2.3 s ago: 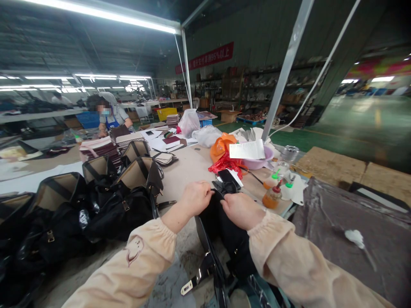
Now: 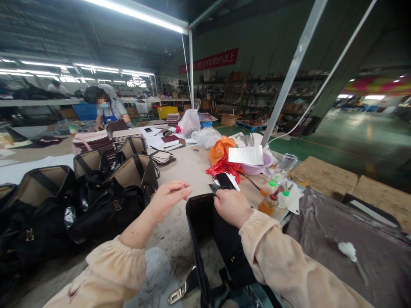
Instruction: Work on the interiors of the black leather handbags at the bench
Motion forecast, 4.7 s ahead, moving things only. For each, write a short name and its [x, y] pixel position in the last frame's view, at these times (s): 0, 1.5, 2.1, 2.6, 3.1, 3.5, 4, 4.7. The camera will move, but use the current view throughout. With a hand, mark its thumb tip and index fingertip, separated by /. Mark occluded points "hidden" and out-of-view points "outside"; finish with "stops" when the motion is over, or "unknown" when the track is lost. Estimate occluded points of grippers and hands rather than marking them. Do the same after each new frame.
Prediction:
left hand: [193, 190]/[189, 201] [201, 201]/[203, 205] [201, 201]/[202, 204] stops
right hand: [216, 197]/[220, 202] [215, 197]/[219, 202] [215, 198]/[212, 192] [216, 200]/[205, 200] [215, 201]/[204, 201] [212, 200]/[206, 201] [212, 199]/[210, 200] [215, 200]/[218, 201]

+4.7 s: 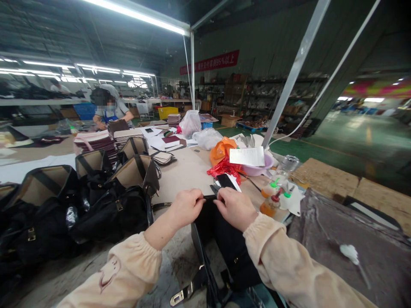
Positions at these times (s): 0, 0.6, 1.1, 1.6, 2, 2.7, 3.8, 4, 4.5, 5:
right hand: [217, 201]/[220, 202] [218, 199]/[215, 191] [218, 200]/[211, 192] [219, 201]/[212, 202] [221, 201]/[210, 200] [220, 202]/[213, 203] [220, 198]/[219, 193] [219, 200]/[214, 190] [217, 198]/[217, 198] [218, 198]/[219, 201]

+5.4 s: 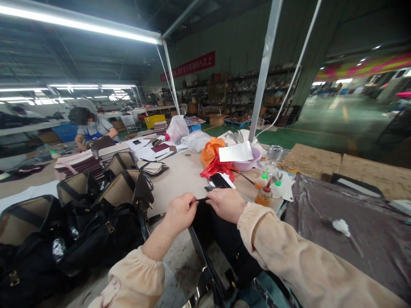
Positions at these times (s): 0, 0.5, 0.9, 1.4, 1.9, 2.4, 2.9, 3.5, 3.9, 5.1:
right hand: [207, 202]/[209, 201] [203, 201]/[206, 203] [204, 201]/[204, 201] [204, 203]/[201, 194] [207, 194]/[205, 200] [202, 195]/[205, 199] [205, 192]/[206, 199] [215, 185]/[217, 187] [203, 203]/[204, 200] [202, 199]/[205, 201]

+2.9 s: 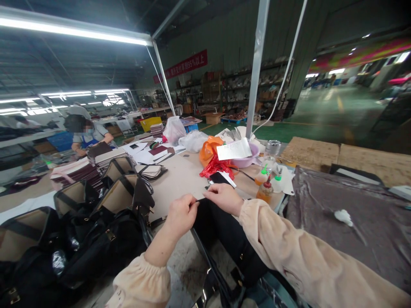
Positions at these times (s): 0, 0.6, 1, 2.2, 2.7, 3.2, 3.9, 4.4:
black leather handbag with metal clasp: [225, 249] [225, 249] [224, 250] [220, 254] stops
left hand: [195, 204]/[195, 208] [195, 204]/[195, 208] [195, 204]/[195, 208] [191, 211]/[188, 208] [192, 208]/[191, 209] stops
right hand: [205, 194]/[206, 200] [214, 186]/[216, 187] [203, 205]/[204, 201] [202, 201]/[205, 202] [202, 203]/[207, 204] [196, 210]/[198, 206] [196, 208]/[201, 208] [197, 206]/[200, 208]

